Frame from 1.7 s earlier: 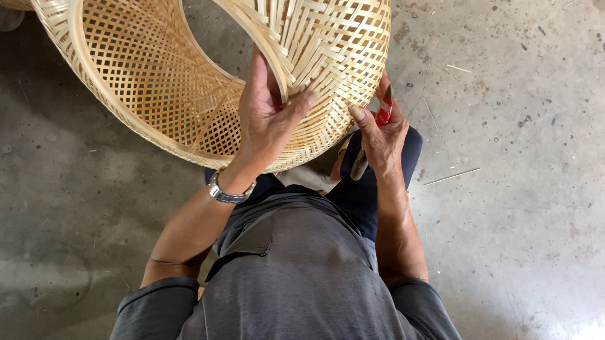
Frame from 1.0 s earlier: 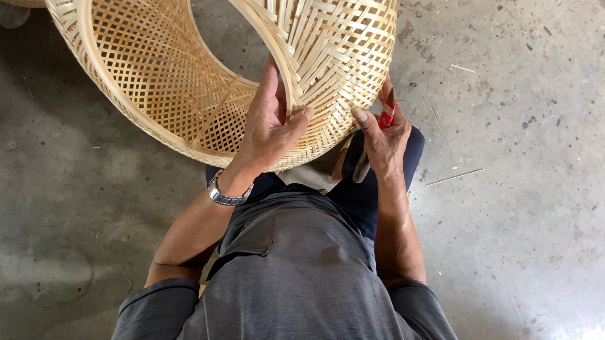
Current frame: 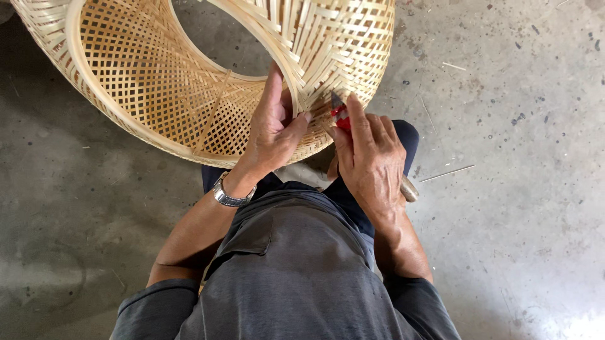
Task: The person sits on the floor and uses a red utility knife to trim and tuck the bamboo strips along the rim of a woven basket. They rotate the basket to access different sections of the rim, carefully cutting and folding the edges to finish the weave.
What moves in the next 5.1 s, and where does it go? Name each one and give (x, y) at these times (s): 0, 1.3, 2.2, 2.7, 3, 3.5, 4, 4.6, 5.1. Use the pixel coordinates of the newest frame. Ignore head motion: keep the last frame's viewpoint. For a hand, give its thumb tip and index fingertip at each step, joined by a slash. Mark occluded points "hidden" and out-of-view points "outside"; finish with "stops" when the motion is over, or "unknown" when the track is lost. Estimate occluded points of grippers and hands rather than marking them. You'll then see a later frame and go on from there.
woven bamboo basket: (217, 59) (214, 61) (240, 62) (250, 65) (253, 67) (254, 66) (254, 67) (250, 67) (245, 66)
red knife with long wooden handle: (364, 144) (373, 153) (375, 137) (377, 140) (376, 142) (374, 146) (374, 148) (376, 148) (379, 149)
left hand: (306, 113)/(279, 52) (312, 110)/(288, 66) (294, 99)/(270, 56) (283, 107)/(266, 84) (280, 107)/(263, 89) (280, 109)/(259, 106) (278, 110)/(257, 97) (279, 114)/(260, 106) (285, 109)/(278, 102)
right hand: (333, 128)/(355, 93) (321, 141)/(342, 110) (349, 110)/(383, 78) (346, 121)/(380, 84) (345, 124)/(378, 85) (342, 130)/(374, 91) (341, 133)/(375, 94) (342, 133)/(377, 94) (345, 131)/(380, 94)

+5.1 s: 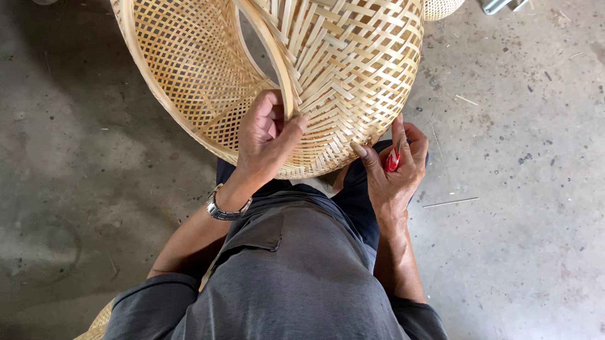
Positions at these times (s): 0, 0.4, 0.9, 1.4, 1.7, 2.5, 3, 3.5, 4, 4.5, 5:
woven bamboo basket: (270, 72) (259, 71) (256, 73) (262, 72) (257, 70) (256, 69) (271, 77) (254, 63) (242, 59) (235, 59) (233, 58)
red knife with long wooden handle: (389, 167) (375, 173) (370, 153) (368, 153) (371, 175) (377, 163) (412, 153) (382, 152) (377, 150) (387, 153) (371, 149)
left hand: (304, 117)/(298, 109) (306, 120)/(300, 109) (306, 128)/(302, 111) (313, 132)/(304, 98) (305, 122)/(302, 94) (307, 130)/(305, 100) (302, 89)/(305, 40) (311, 91)/(314, 54) (318, 103)/(290, 42) (320, 111)/(290, 60) (324, 117)/(296, 64)
right hand: (358, 146)/(396, 115) (334, 154)/(349, 123) (335, 148)/(321, 113) (332, 146)/(325, 126) (331, 146)/(350, 120) (335, 132)/(356, 110) (384, 129)/(422, 93) (363, 130)/(393, 93) (364, 126)/(386, 98) (381, 133)/(389, 113) (344, 131)/(362, 112)

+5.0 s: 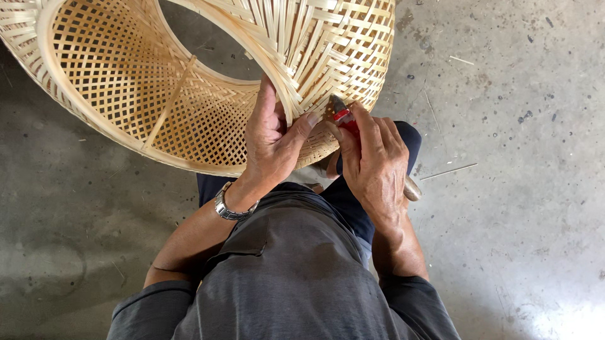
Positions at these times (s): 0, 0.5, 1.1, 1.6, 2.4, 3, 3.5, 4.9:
woven bamboo basket: (206, 64) (200, 64) (197, 64) (192, 67) (193, 66) (226, 70) (220, 73) (223, 91)
red knife with long wooden handle: (369, 144) (369, 145) (359, 140) (350, 133) (381, 132) (389, 137) (397, 143) (384, 141)
left hand: (315, 115)/(277, 61) (315, 114)/(276, 61) (311, 111)/(285, 61) (302, 103)/(275, 57) (299, 97)/(291, 78) (297, 84)/(286, 60) (293, 98)/(278, 71) (289, 107)/(288, 94)
right hand: (338, 128)/(356, 105) (331, 127)/(352, 103) (337, 124)/(344, 99) (325, 116)/(330, 105) (362, 107)/(376, 86) (353, 122)/(392, 62) (360, 129)/(401, 81) (321, 146)/(316, 112)

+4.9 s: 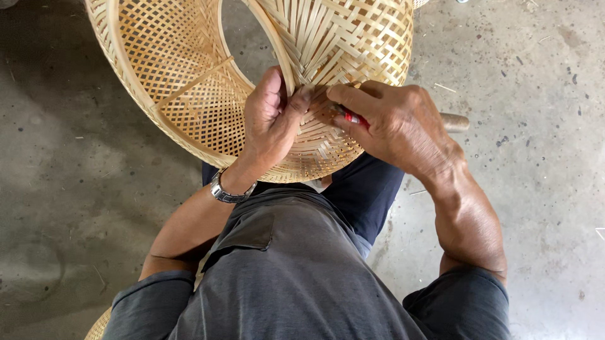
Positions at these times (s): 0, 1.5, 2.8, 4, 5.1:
red knife with long wooden handle: (389, 119) (386, 127) (394, 133) (397, 139) (392, 147)
left hand: (306, 90)/(306, 80) (303, 102)/(303, 81) (309, 104)/(307, 88) (314, 117)/(320, 92) (326, 112)/(324, 89)
right hand: (334, 125)/(332, 93) (335, 128)/(329, 95) (350, 126)/(366, 80) (336, 126)/(354, 79) (334, 122)/(338, 80)

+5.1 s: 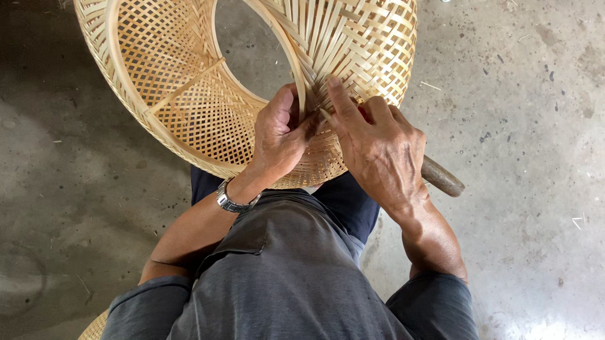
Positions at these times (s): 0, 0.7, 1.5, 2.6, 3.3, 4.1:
red knife with long wooden handle: (388, 147) (402, 136) (450, 101) (374, 142) (433, 96) (367, 160)
left hand: (320, 113)/(319, 90) (322, 116)/(320, 97) (323, 112)/(317, 92) (320, 109)/(317, 80) (318, 106)/(312, 83) (310, 118)/(309, 78)
right hand: (330, 123)/(334, 80) (345, 107)/(331, 79) (364, 87)/(332, 66) (316, 120)/(330, 66) (417, 75)/(445, 42) (344, 138)/(359, 107)

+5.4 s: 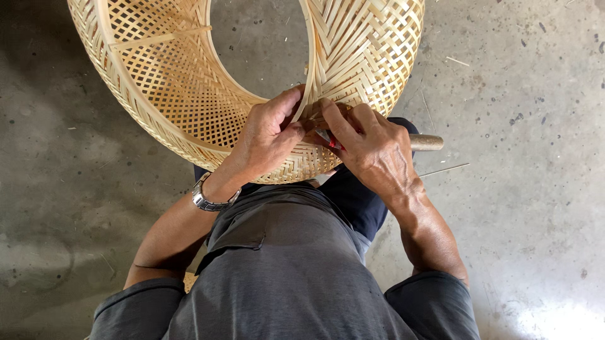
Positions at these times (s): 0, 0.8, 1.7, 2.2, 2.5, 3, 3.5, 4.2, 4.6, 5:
woven bamboo basket: (246, 70) (243, 67) (242, 69) (243, 68) (248, 70) (252, 75) (250, 68) (240, 58) (230, 53) (227, 56)
red knife with long wooden handle: (373, 142) (370, 141) (382, 136) (411, 141) (394, 147) (391, 147) (392, 145) (359, 181) (361, 161) (388, 145)
left hand: (298, 125)/(317, 94) (306, 123)/(320, 99) (304, 124)/(313, 98) (304, 122)/(309, 80) (315, 115)/(311, 113) (319, 118)/(316, 106) (321, 111)/(312, 111) (325, 104)/(320, 100) (325, 105)/(320, 98) (323, 106)/(318, 94)
right hand: (338, 130)/(326, 102) (325, 141)/(327, 112) (331, 137)/(336, 103) (377, 122)/(419, 85) (363, 128)/(408, 86) (362, 126)/(406, 87) (362, 125)/(406, 85) (381, 156)/(363, 146) (368, 140)/(359, 129) (351, 129)/(365, 100)

